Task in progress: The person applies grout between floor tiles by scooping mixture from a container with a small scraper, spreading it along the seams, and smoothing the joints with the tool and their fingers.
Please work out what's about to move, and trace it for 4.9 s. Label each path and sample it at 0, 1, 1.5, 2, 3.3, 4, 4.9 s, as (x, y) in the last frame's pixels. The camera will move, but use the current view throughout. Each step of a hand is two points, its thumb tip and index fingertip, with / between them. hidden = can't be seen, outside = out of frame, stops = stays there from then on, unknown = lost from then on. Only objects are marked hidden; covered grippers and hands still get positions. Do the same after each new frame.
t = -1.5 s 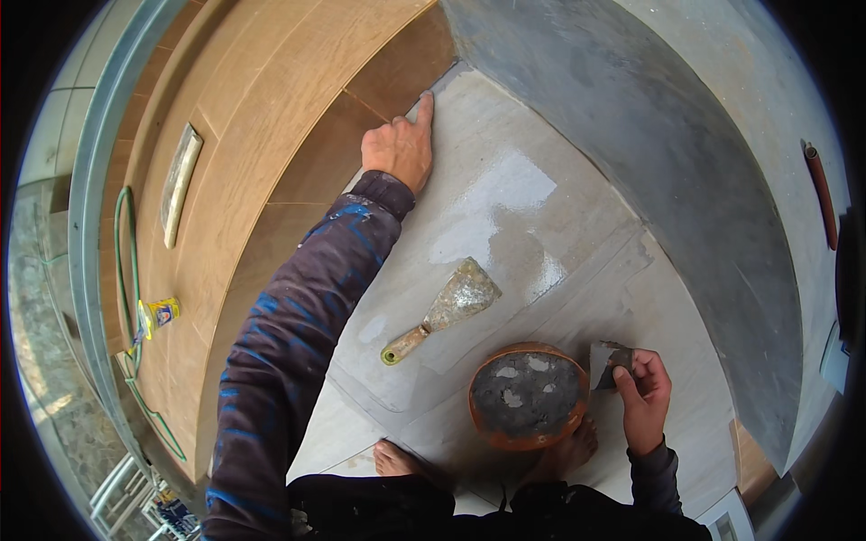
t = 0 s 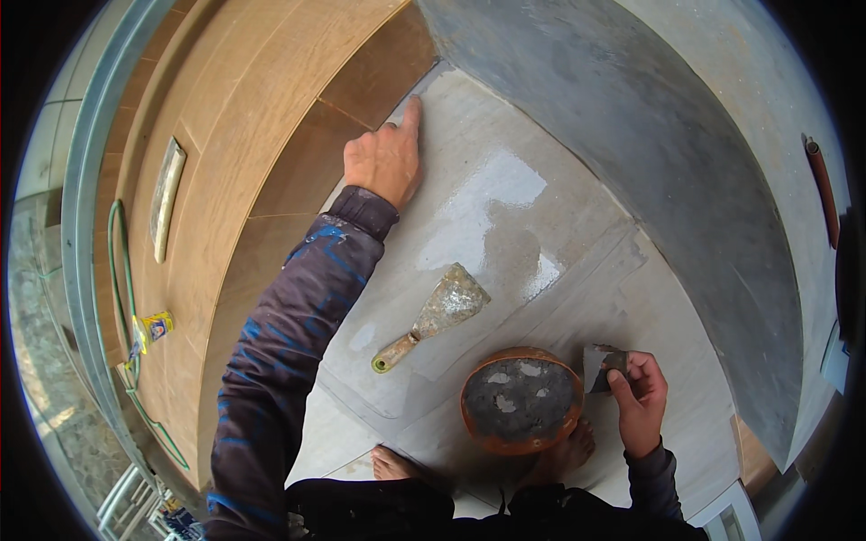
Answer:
small wooden-handled grout scraper: (605, 368) (592, 374) (586, 374) (581, 383) (592, 440) (597, 424) (584, 378)
left hand: (400, 150)/(410, 101) (402, 142)/(415, 97) (360, 178)/(374, 124) (356, 188)/(364, 143) (468, 463)/(474, 449) (384, 232)/(397, 188) (374, 164)/(380, 127)
right hand: (613, 375)/(618, 362) (601, 380)/(606, 367) (593, 379)/(598, 367) (589, 389)/(593, 377) (593, 447)/(598, 435) (601, 431)/(606, 420) (592, 382)/(596, 370)

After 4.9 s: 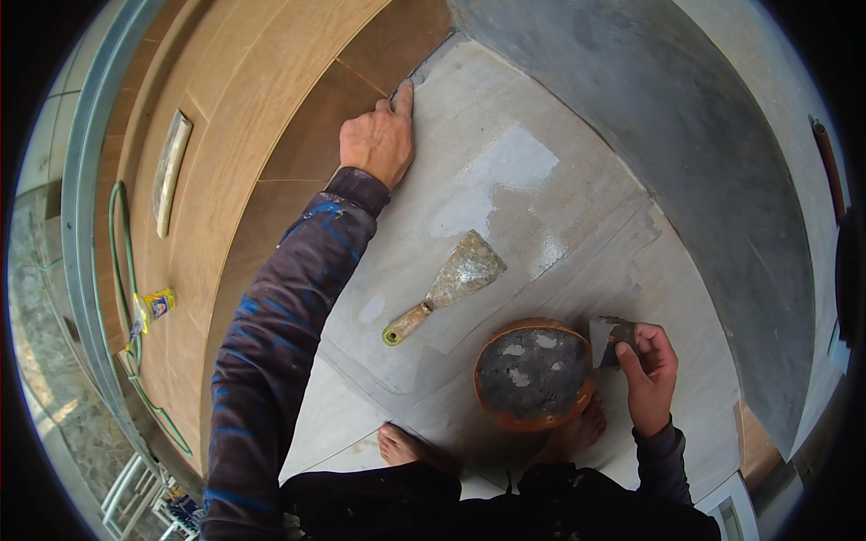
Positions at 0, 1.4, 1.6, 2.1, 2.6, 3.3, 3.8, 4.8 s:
small wooden-handled grout scraper: (612, 341) (390, 82) (363, 93) (331, 128) (303, 169) (324, 133) (330, 127) (322, 128)
left hand: (397, 122)/(403, 86) (289, 313)/(281, 281) (277, 320)/(274, 293) (282, 315)/(279, 293) (282, 327)/(279, 303) (279, 323)/(275, 299) (274, 339)/(269, 313) (282, 340)/(276, 312)
right hand: (619, 345)/(623, 333) (398, 94)/(393, 77) (375, 104)/(366, 89) (346, 137)/(331, 128) (317, 179)/(307, 176) (336, 152)/(322, 139) (332, 147)/(326, 137) (340, 139)/(325, 130)

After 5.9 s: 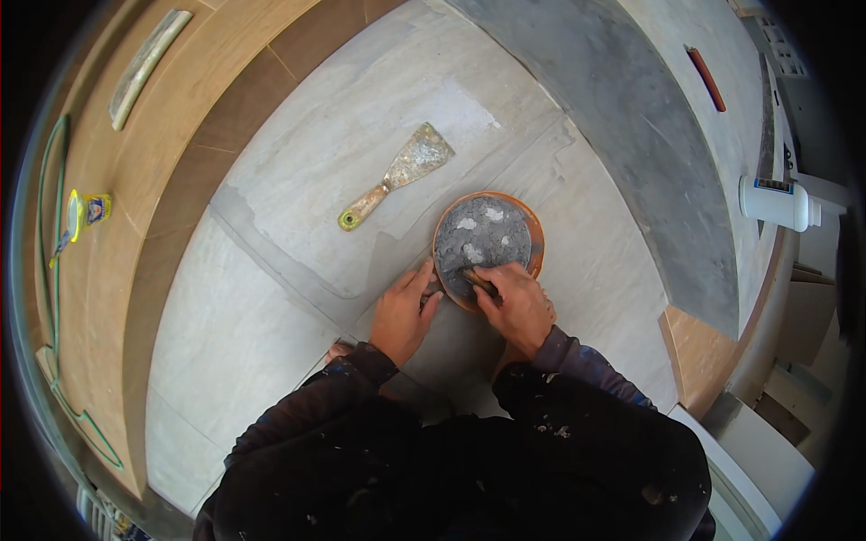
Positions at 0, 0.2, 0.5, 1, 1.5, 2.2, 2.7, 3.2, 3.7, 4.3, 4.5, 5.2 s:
small wooden-handled grout scraper: (476, 280) (468, 291) (477, 287) (499, 255) (441, 84) (351, 15) outside (359, 8) (370, 3) outside (350, 4) (322, 23)
left hand: (437, 297)/(433, 261) (439, 304)/(433, 269) (437, 305)/(430, 267) (437, 297)/(427, 261) (408, 285)/(398, 247) (388, 219)/(386, 187) (381, 210)/(380, 179) (389, 205)/(388, 175) (389, 205)/(389, 174) (383, 201)/(383, 171) (389, 204)/(389, 173) (369, 238)/(365, 198)
right hand: (481, 293)/(479, 272) (475, 298)/(472, 281) (481, 296)/(482, 279) (508, 255)/(506, 241) (446, 86)/(449, 74) (364, 26)/(355, 13) outside (363, 17)/(362, 5) (382, 7)/outside (384, 2)/outside (360, 15)/(356, 7) (325, 39)/(322, 28)

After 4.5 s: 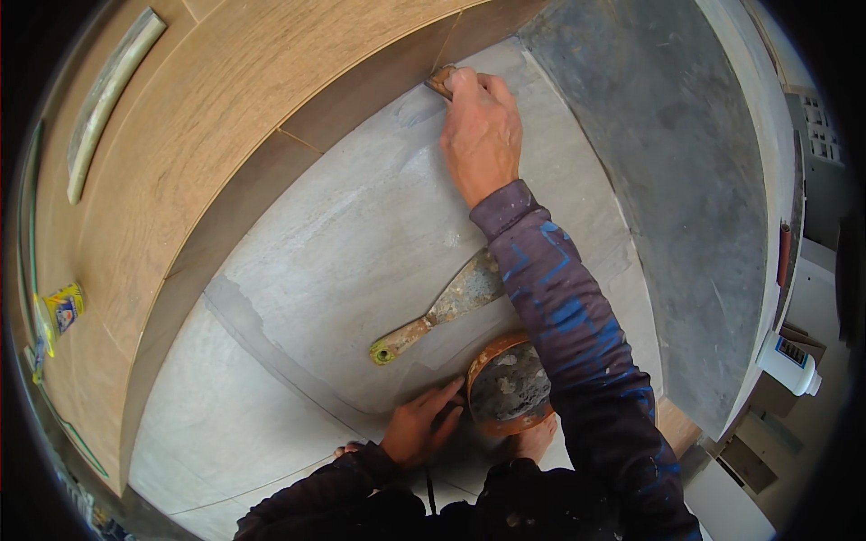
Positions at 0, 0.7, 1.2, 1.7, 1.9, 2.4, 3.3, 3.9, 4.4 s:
small wooden-handled grout scraper: (441, 81) (393, 132) (477, 129) (325, 315) (563, 439) (558, 483) (553, 476) (371, 237) (245, 281)
left hand: (458, 415)/(461, 378) (438, 465)/(440, 433) (439, 479)/(441, 450) (461, 496)/(465, 470) (466, 495)/(466, 470) (499, 493)/(489, 464) (490, 493)/(480, 466) (204, 446)/(193, 434) (193, 431)/(186, 421)
right hand: (454, 109)/(452, 93) (396, 166)/(395, 148) (441, 156)/(453, 145) (369, 300)/(368, 289) (559, 449)/(563, 432) (564, 487)/(561, 481) (556, 479)/(549, 470) (373, 252)/(378, 236) (275, 287)/(262, 285)

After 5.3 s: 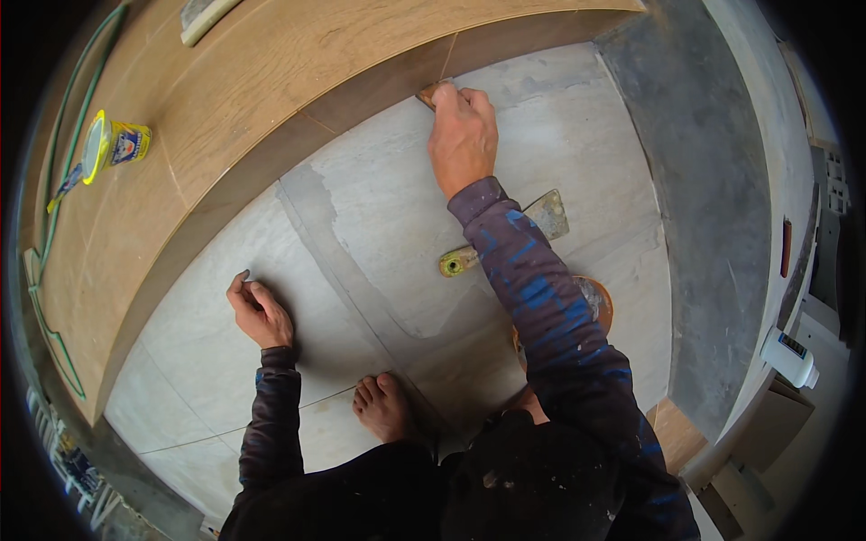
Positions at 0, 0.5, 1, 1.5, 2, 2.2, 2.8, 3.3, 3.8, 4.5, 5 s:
small wooden-handled grout scraper: (430, 95) (481, 89) (433, 130) (494, 74) (441, 125) (542, 155) (634, 318) (604, 382) (634, 394) (611, 370) (596, 368)
left hand: (250, 283)/(244, 274) (256, 287)/(250, 279) (254, 297)/(247, 286) (258, 278)/(252, 269) (262, 294)/(254, 283) (267, 303)/(259, 293) (292, 309)/(278, 298) (534, 373)/(531, 348) (553, 376)/(540, 351) (543, 376)/(530, 352) (541, 373)/(526, 349)
right hand: (439, 112)/(437, 100) (491, 106)/(491, 96) (454, 137)/(460, 125) (492, 98)/(501, 82) (463, 139)/(463, 119) (548, 162)/(557, 139) (640, 326)/(643, 306) (609, 403)/(609, 393) (630, 405)/(638, 395) (611, 378)/(615, 366) (603, 369)/(602, 357)

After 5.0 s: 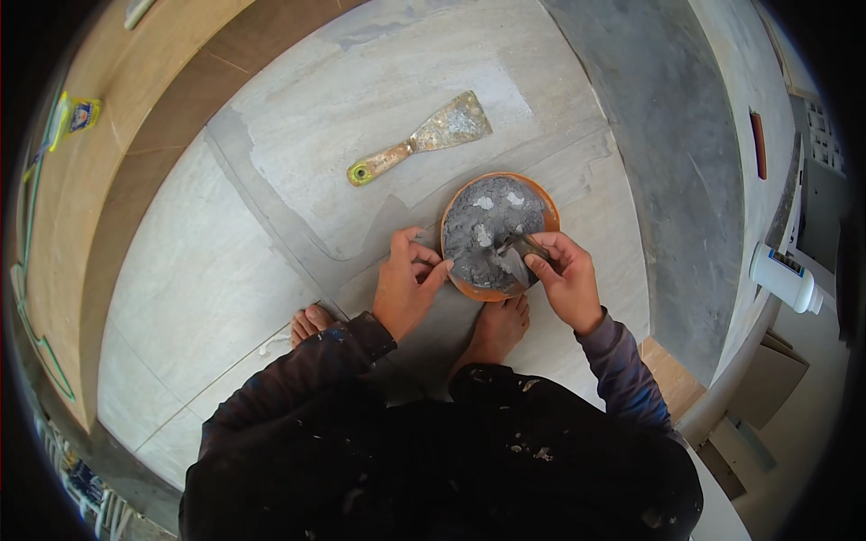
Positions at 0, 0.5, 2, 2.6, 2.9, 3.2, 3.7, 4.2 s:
small wooden-handled grout scraper: (520, 256) (426, 2) (270, 19) outside outside outside outside outside
left hand: (443, 262)/(420, 233) (181, 180)/(173, 174) (178, 164)/(173, 160) (183, 162)/(180, 160) (184, 160)/(181, 157) (187, 153)/(184, 150) (193, 150)/(190, 147) (197, 142)/(192, 138)
right hand: (528, 256)/(526, 241) (431, 13)/outside (294, 21)/(290, 10) (325, 4)/outside outside outside outside outside

